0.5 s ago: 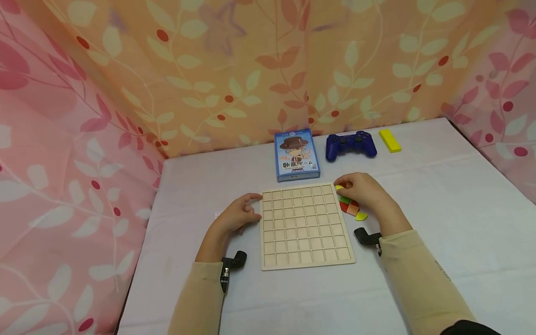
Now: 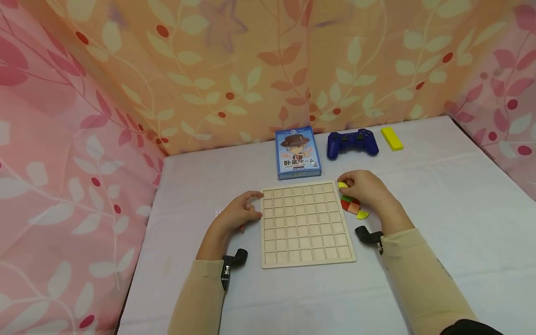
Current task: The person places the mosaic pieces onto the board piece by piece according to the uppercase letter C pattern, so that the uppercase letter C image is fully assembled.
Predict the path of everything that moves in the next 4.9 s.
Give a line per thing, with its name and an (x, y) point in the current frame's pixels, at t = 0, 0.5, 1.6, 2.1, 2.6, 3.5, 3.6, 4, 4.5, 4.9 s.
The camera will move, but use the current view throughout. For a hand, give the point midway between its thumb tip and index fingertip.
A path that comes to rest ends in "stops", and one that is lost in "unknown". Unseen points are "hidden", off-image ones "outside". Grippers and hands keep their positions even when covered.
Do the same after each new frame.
yellow quarter-circle tile: (343, 185) (342, 174) (312, 187) (307, 194) (308, 199) stops
right hand: (339, 187) (338, 176) (308, 189) (303, 196) (303, 200) (305, 197) (305, 195) (303, 191) (316, 180) (329, 169)

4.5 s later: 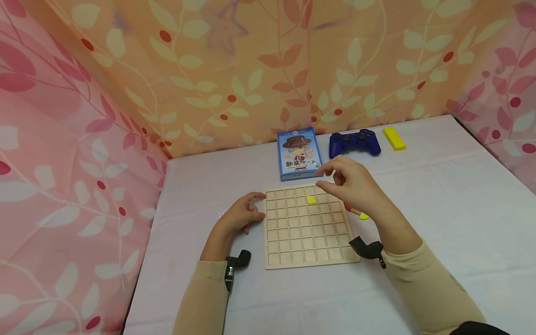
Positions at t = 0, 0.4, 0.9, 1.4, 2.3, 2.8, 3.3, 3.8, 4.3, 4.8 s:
red square tile: (349, 182) (349, 182) (349, 182) (349, 182) (351, 178) (347, 166) (335, 163) (312, 176) (301, 188) (300, 198)
right hand: (317, 181) (330, 169) (341, 165) (347, 172) (354, 180) (350, 167) (338, 164) (314, 177) (303, 188) (302, 197)

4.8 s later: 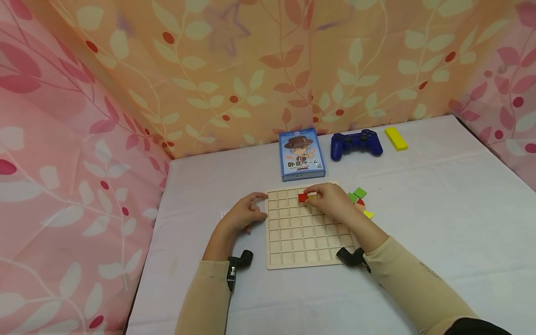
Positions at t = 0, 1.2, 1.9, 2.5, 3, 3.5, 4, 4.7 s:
yellow quarter-circle tile: (368, 215) (368, 215) (368, 215) (368, 215) (368, 215) (366, 217) (359, 213) (354, 210)
right hand: (304, 197) (303, 200) (308, 185) (330, 175) (348, 185) (368, 214) (361, 211) (354, 211)

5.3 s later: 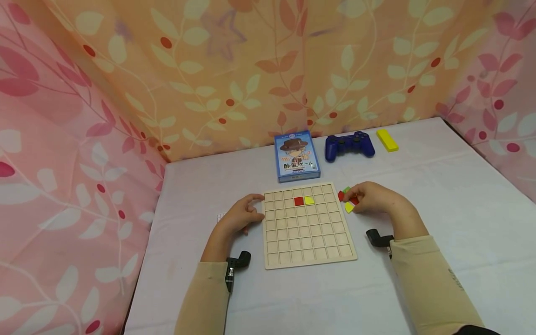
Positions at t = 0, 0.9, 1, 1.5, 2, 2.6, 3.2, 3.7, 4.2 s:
yellow quarter-circle tile: (349, 207) (346, 206) (347, 206) (351, 187) (336, 171) (300, 173) (286, 189) (290, 201) (289, 203)
right hand: (349, 209) (349, 208) (350, 207) (352, 189) (338, 173) (302, 173) (288, 189) (291, 201) (291, 203)

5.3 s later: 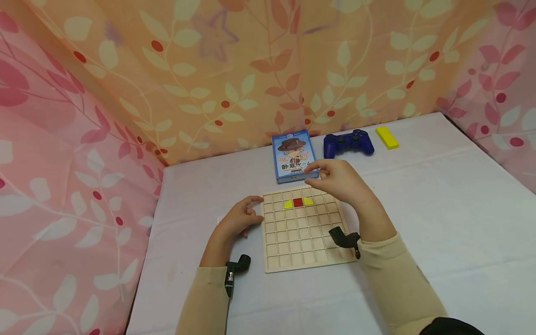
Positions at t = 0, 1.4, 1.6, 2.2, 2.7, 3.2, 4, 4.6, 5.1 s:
green square tile: (359, 188) (359, 188) (359, 188) (360, 186) (360, 171) (346, 168) (313, 181) (288, 203) (288, 215)
right hand: (304, 178) (364, 180) (360, 187) (363, 187) (364, 173) (351, 168) (318, 182) (290, 204) (290, 215)

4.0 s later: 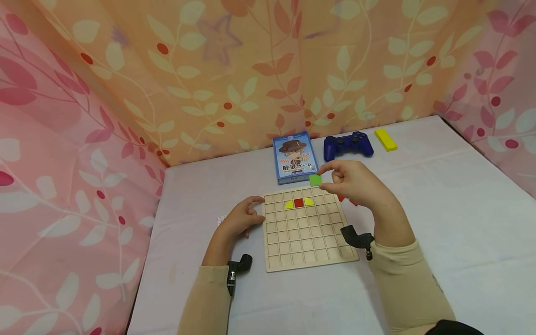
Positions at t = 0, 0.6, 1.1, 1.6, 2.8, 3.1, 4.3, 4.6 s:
green square tile: (315, 180) (290, 202) (289, 214) stops
right hand: (319, 182) (292, 203) (291, 215) (293, 215) (289, 201) (295, 193) (342, 164) (353, 170)

